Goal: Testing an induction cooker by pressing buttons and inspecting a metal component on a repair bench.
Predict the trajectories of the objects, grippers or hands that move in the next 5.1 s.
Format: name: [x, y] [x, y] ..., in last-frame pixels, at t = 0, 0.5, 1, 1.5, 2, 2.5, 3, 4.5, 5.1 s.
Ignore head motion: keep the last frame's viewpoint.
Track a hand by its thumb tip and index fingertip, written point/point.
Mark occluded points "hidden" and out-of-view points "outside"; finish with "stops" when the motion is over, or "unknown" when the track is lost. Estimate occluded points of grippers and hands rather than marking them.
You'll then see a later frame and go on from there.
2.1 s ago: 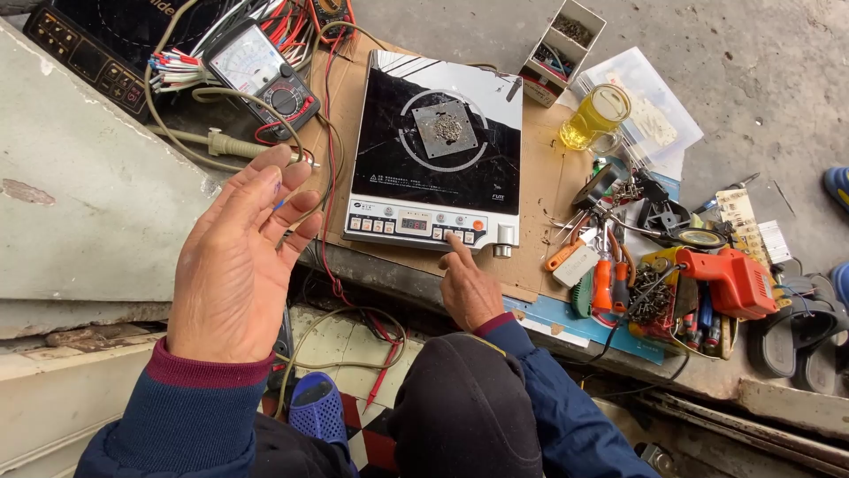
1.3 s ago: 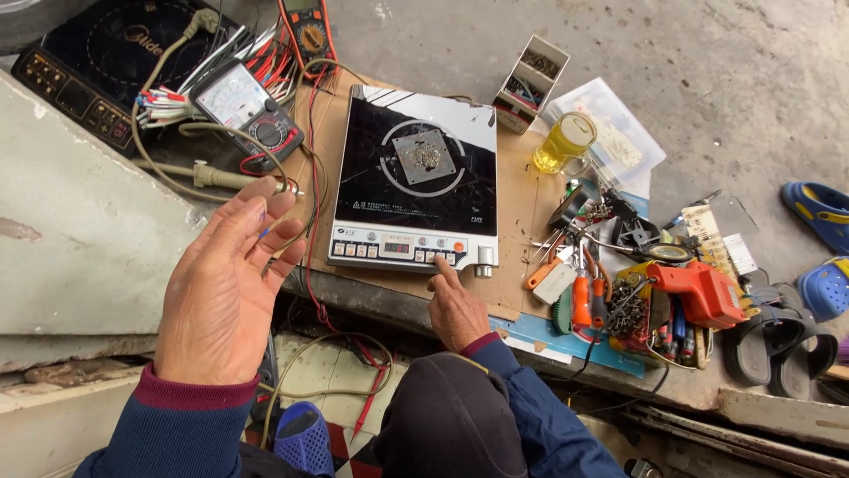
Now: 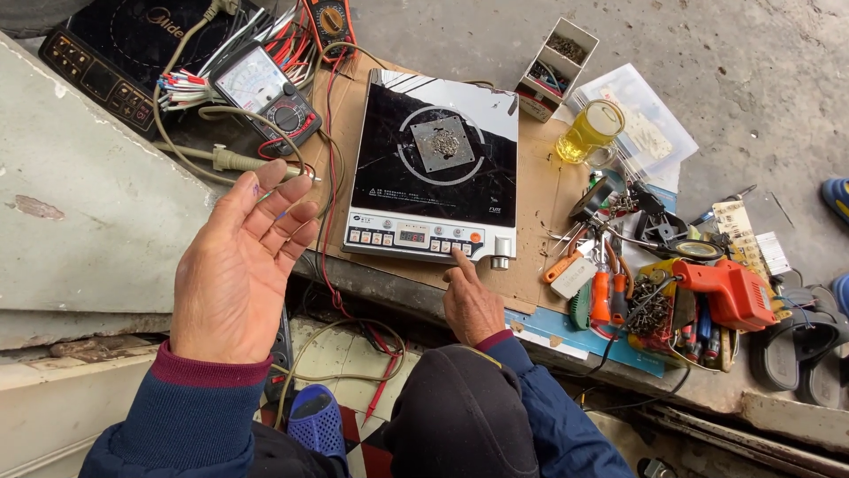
left hand: [250, 181]/[279, 168] [250, 181]/[280, 168] [253, 181]/[282, 168] [245, 184]/[275, 169] [248, 183]/[276, 168] [252, 184]/[280, 170] [251, 184]/[279, 169] [266, 183]/[292, 170] [275, 178]/[300, 167]
right hand: [450, 288]/[450, 284] [451, 287]/[453, 285] [452, 287]/[454, 288] [453, 289]/[454, 288] [464, 282]/[459, 277] [508, 267]/[500, 262] [503, 264]/[503, 265] [506, 273]/[498, 269] [505, 274]/[495, 271]

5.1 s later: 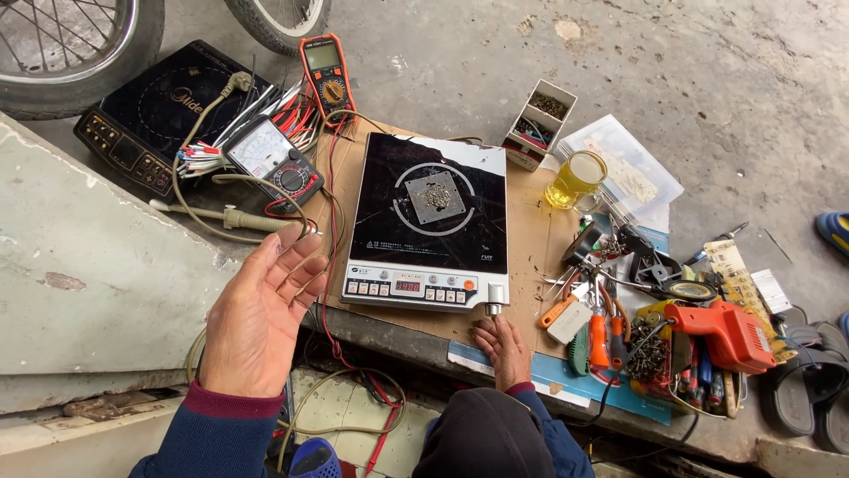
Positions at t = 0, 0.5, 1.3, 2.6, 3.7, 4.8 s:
left hand: [271, 242]/[295, 229] [270, 238]/[296, 226] [271, 238]/[294, 224] [254, 238]/[285, 222] stops
right hand: [500, 316]/[491, 314] [508, 316]/[491, 315] [514, 316]/[491, 315] [458, 229]/[473, 189] [455, 231]/[459, 187] [434, 234]/[439, 205]

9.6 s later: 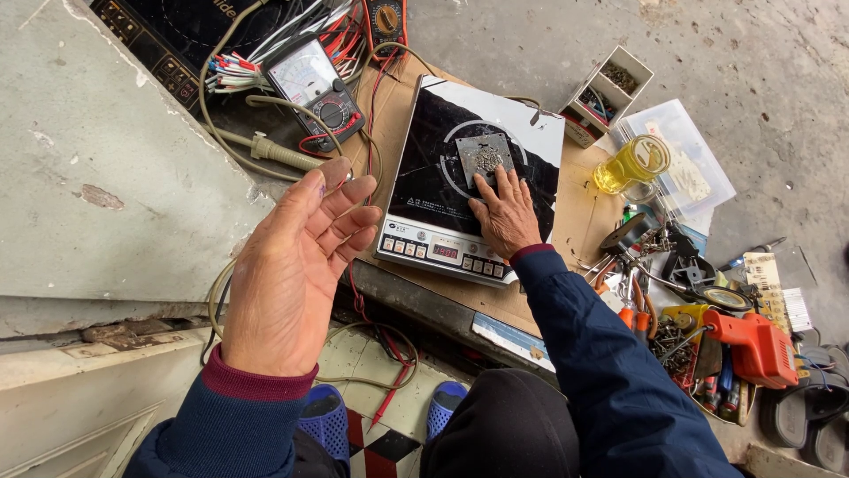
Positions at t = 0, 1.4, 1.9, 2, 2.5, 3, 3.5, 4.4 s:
left hand: [313, 180]/[344, 167] [348, 176]/[370, 168] [366, 172]/[386, 166] [367, 171]/[386, 165] [367, 172]/[388, 166] [367, 174]/[388, 168] [361, 174]/[385, 165] [336, 176]/[363, 173]
right hand: [472, 202]/[476, 174] [488, 332]/[501, 303] stops

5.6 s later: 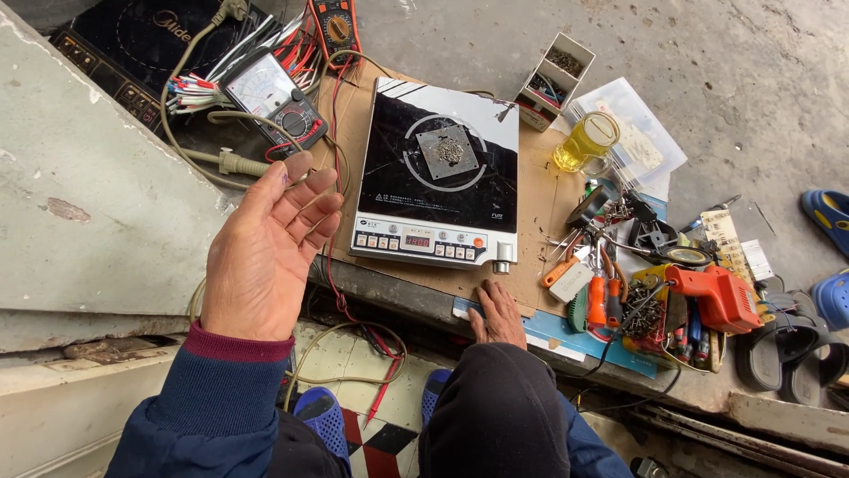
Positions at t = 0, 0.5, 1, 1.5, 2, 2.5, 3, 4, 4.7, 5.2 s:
right hand: [470, 312]/[478, 286] [525, 278]/[509, 280] [510, 267]/[493, 270] stops

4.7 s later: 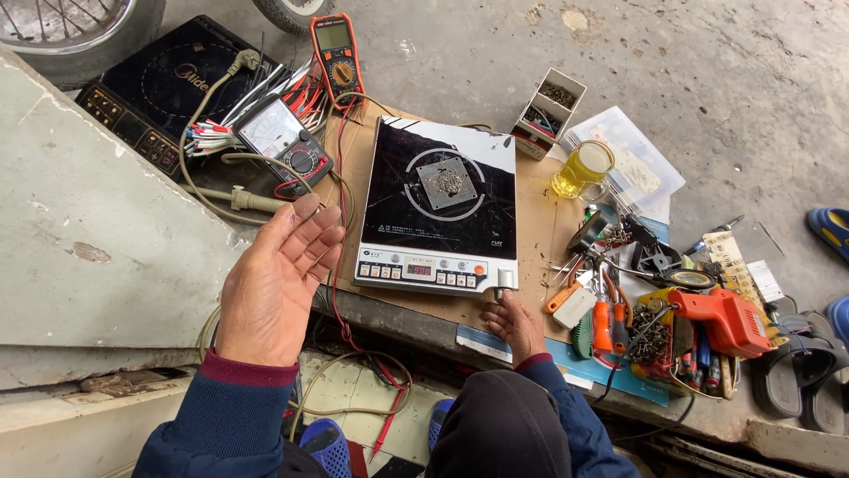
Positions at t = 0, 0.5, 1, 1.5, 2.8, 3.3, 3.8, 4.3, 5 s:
left hand: [284, 211]/[313, 200] [284, 210]/[312, 200] [338, 193]/[344, 184] [375, 225]/[375, 209] [411, 210]/[404, 172] [419, 225]/[430, 193] [417, 215]/[440, 193] [403, 220]/[440, 198] [412, 221]/[439, 201]
right hand: [505, 292]/[495, 296] [506, 294]/[494, 298] [539, 320]/[524, 321] [611, 301]/[599, 279] [493, 226]/[503, 199] [579, 294]/[582, 251] [588, 308]/[589, 286] [583, 311]/[585, 288] [582, 313]/[584, 288]

